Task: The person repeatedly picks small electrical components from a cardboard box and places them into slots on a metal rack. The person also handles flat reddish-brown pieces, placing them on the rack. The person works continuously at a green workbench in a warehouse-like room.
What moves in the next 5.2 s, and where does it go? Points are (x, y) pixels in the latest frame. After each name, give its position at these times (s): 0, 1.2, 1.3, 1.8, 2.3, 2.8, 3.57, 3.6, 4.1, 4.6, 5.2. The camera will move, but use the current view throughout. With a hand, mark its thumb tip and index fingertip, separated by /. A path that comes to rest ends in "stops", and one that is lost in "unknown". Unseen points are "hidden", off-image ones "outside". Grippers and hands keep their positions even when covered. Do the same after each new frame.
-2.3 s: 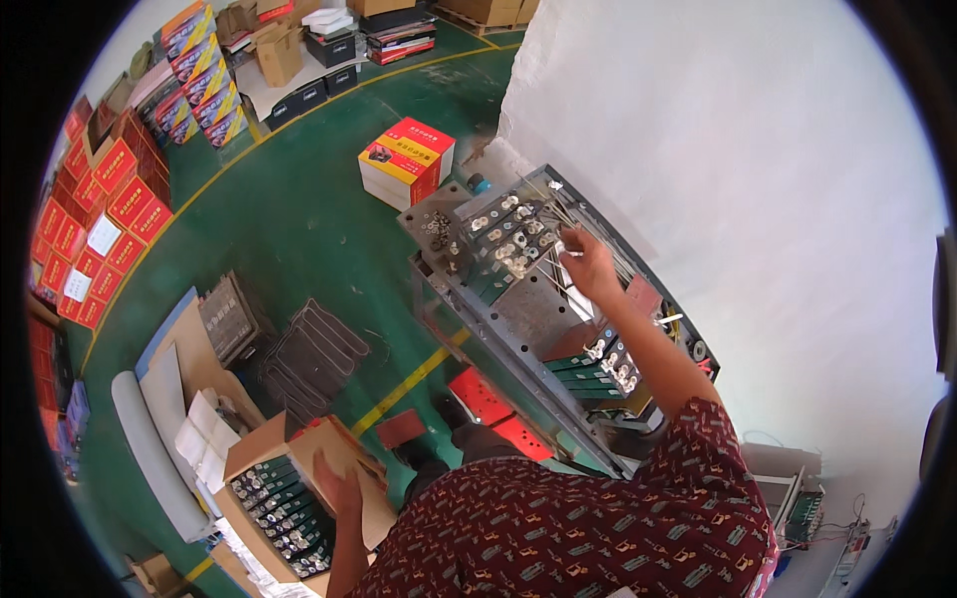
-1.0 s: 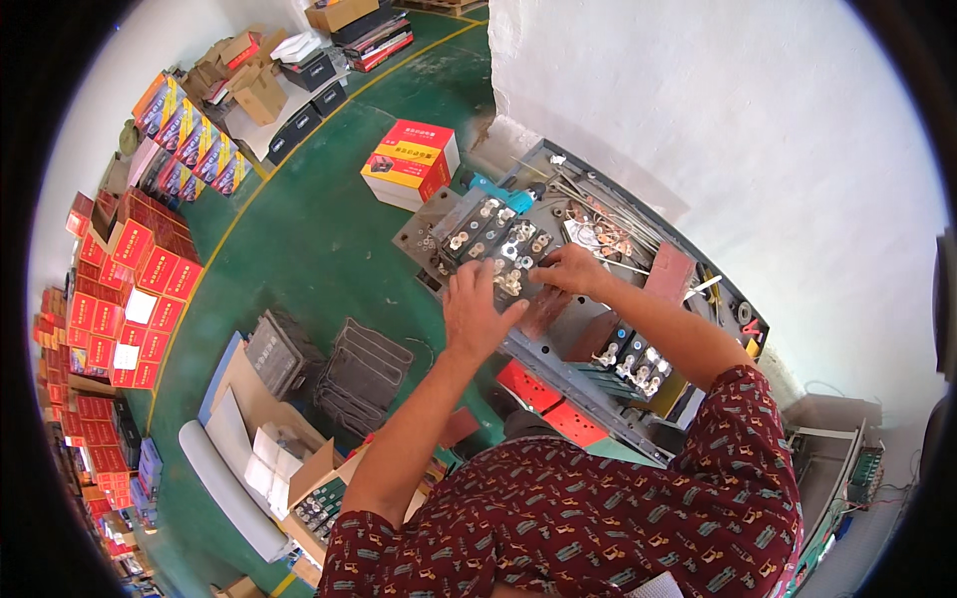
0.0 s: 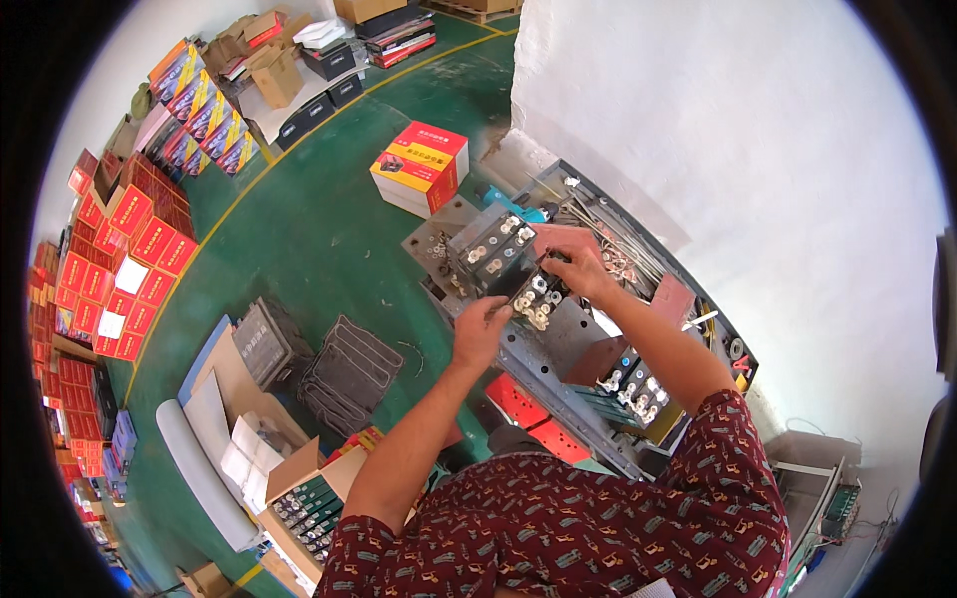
green battery cell block: (537, 299) (535, 297) (532, 297) (534, 311) (548, 347) (490, 436) (316, 515) (311, 518) (308, 507) (322, 489) (323, 488)
reddish-brown separator sheet: (516, 277) (515, 275) (510, 275) (521, 274) (521, 298) (278, 382) (377, 584) (379, 585) (381, 586) (399, 559) (392, 556)
left hand: (505, 309)/(502, 300) (497, 288)/(485, 292) (492, 290)/(479, 292) (499, 283)/(485, 284) (521, 326)/(512, 320) (271, 399)/(282, 402) outside outside outside (401, 576)/(406, 571) (394, 574)/(397, 569)
right hand: (545, 264)/(544, 268) (537, 303)/(539, 257) (553, 318)/(535, 263) (552, 316)/(523, 294) (566, 350)/(532, 326) (527, 419)/(485, 404) (317, 503)/(301, 475) (310, 506)/(296, 477) (313, 506)/(297, 482) (339, 488)/(318, 472) (323, 468)/(318, 464)

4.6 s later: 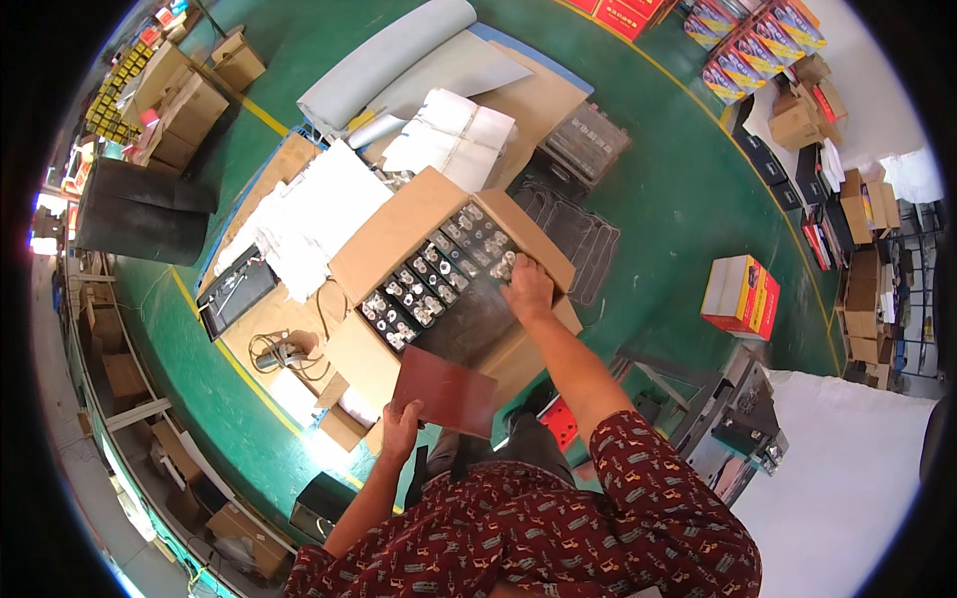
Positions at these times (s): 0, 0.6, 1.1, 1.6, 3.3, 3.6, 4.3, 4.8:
green battery cell block: (502, 269) (518, 282) (520, 277) hidden hidden hidden hidden hidden
reddish-brown separator sheet: (446, 393) (450, 387) (476, 377) (587, 381) (731, 516) stops
left hand: (419, 399)/(424, 400) (419, 389)/(425, 389) (444, 375)/(450, 376) (570, 371)/(566, 361) (659, 560)/(707, 536) (658, 561)/(706, 538) (661, 560)/(706, 548) (648, 559)/(662, 568)
right hand: (504, 289)/(520, 261) (541, 278)/(542, 269) (577, 339)/(576, 328) (594, 466)/(590, 455) (652, 572)/(646, 573) (656, 576)/(657, 574) (655, 569)/(649, 570) (654, 565)/(644, 566)

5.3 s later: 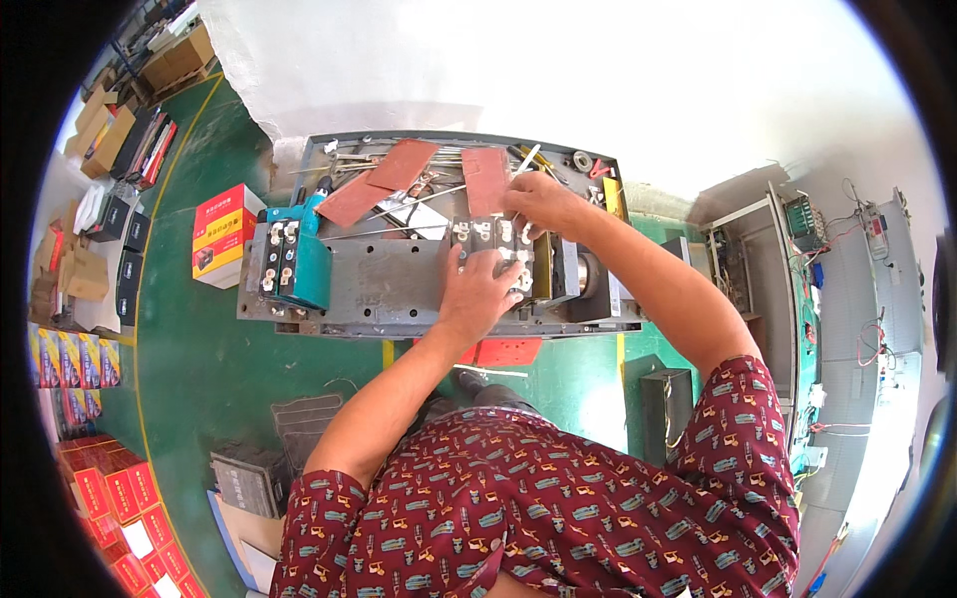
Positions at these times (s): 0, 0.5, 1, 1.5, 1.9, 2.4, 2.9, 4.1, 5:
green battery cell block: (471, 251) (471, 251) (471, 251) (462, 253) (460, 255) (459, 256) (460, 253) (451, 258) (465, 255)
left hand: (515, 298)/(520, 267) (511, 299)/(518, 267) (489, 275)/(474, 235) (484, 261)/(436, 214) (480, 263)/(436, 212) (475, 265)/(436, 213) (487, 262)/(438, 203) (463, 261)/(439, 220) (421, 250)/(407, 228)
right hand: (502, 209)/(507, 216) (514, 256)/(528, 259) (516, 232)/(528, 206) (493, 245)/(494, 215) (489, 243)/(490, 217) (490, 245)/(482, 218) (488, 244)/(482, 220) (487, 245)/(484, 221) (572, 335)/(559, 337)

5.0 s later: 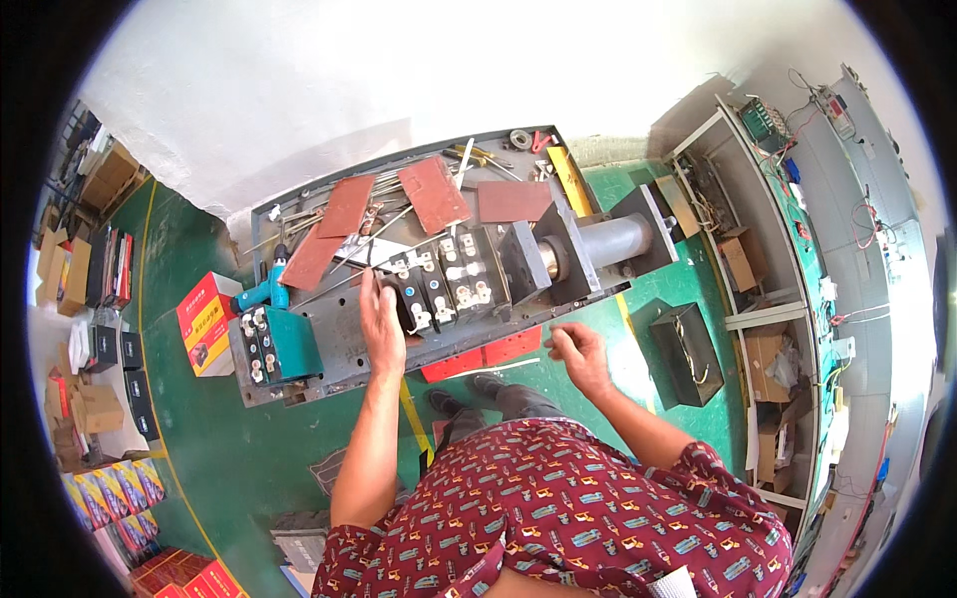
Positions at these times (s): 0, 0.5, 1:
dark brown separator sheet: (395, 302) (366, 346) (366, 346)
left hand: (381, 295)/(363, 276) (521, 340)/(479, 258) (701, 255)/(700, 262)
right hand: (556, 324)/(546, 328) (629, 303)/(554, 299) (741, 332)/(743, 279)

